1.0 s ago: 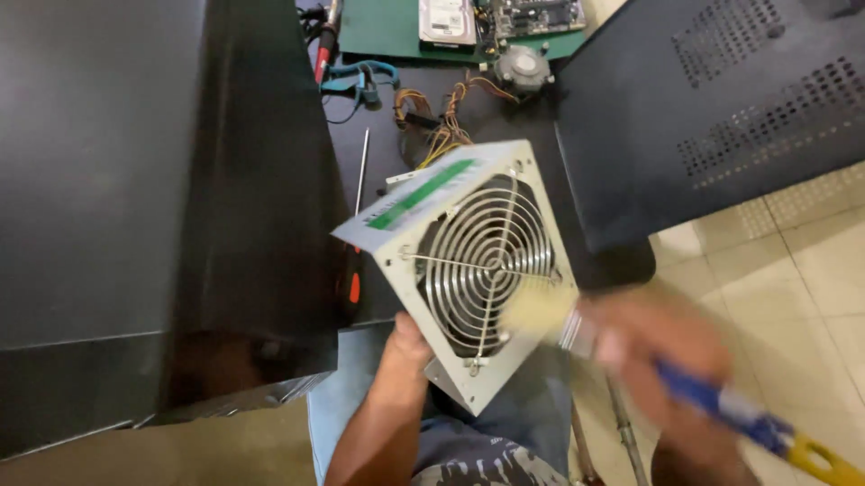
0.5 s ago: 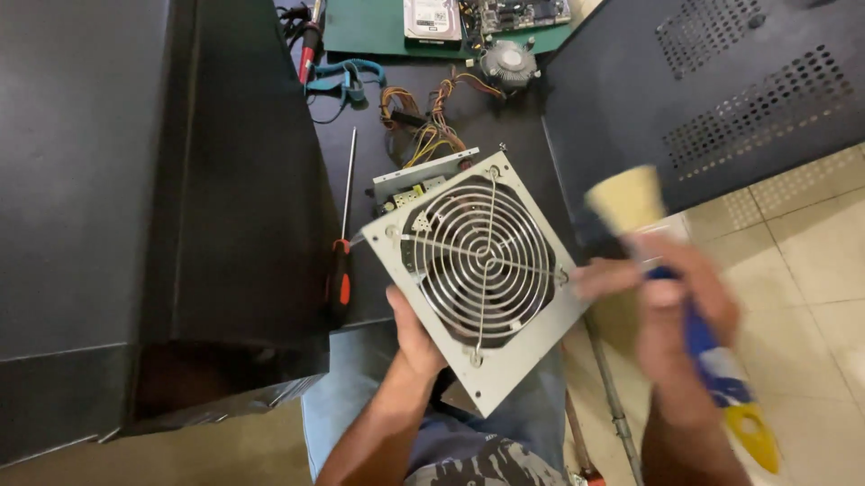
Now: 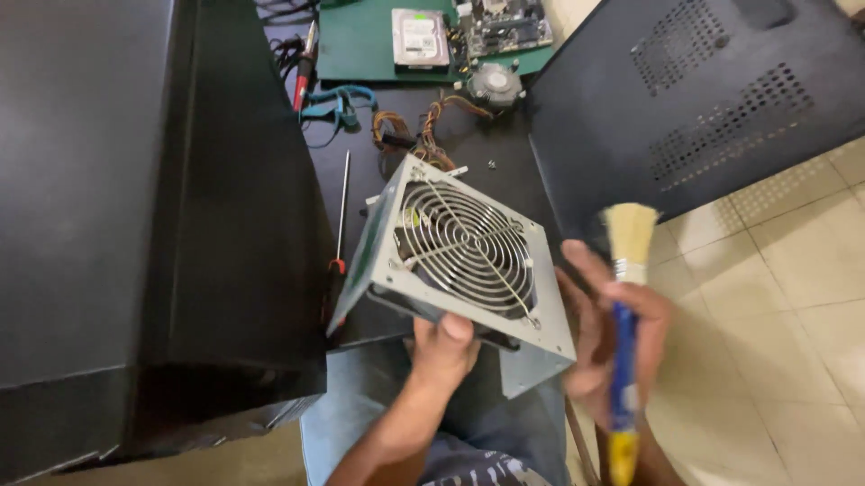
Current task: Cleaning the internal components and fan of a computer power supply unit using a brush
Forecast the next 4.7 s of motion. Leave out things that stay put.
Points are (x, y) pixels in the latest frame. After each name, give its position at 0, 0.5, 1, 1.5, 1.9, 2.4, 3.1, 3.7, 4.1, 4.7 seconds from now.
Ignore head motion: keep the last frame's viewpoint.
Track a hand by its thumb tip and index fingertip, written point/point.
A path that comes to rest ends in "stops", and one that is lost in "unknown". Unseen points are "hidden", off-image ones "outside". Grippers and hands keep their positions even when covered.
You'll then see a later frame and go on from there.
metal power supply cover with fan: (459, 270) (520, 241) (565, 225) (548, 249) (498, 256) (467, 230) (488, 253) (489, 253) (506, 285) (513, 299)
paintbrush with blue and yellow handle: (626, 337) (632, 343) (660, 339) (663, 339) (646, 318) (578, 363) (656, 298) (599, 287) (618, 291) (680, 295)
left hand: (475, 323)/(445, 284) (539, 310)/(484, 218) (521, 308)/(516, 308) (428, 234)/(436, 237) (430, 238)/(440, 217) (424, 236)/(410, 207) (450, 263)/(438, 226) (459, 272)/(439, 226) (473, 295)/(466, 266) (477, 289)/(471, 258)
right hand: (577, 378)/(604, 297) (582, 310)/(582, 263) (620, 287)/(585, 263) (619, 292)/(583, 283) (616, 280)/(586, 264) (523, 330)/(524, 304) (595, 285)/(600, 253) (530, 270)/(522, 243) (566, 288)/(555, 252) (642, 276)/(638, 248)

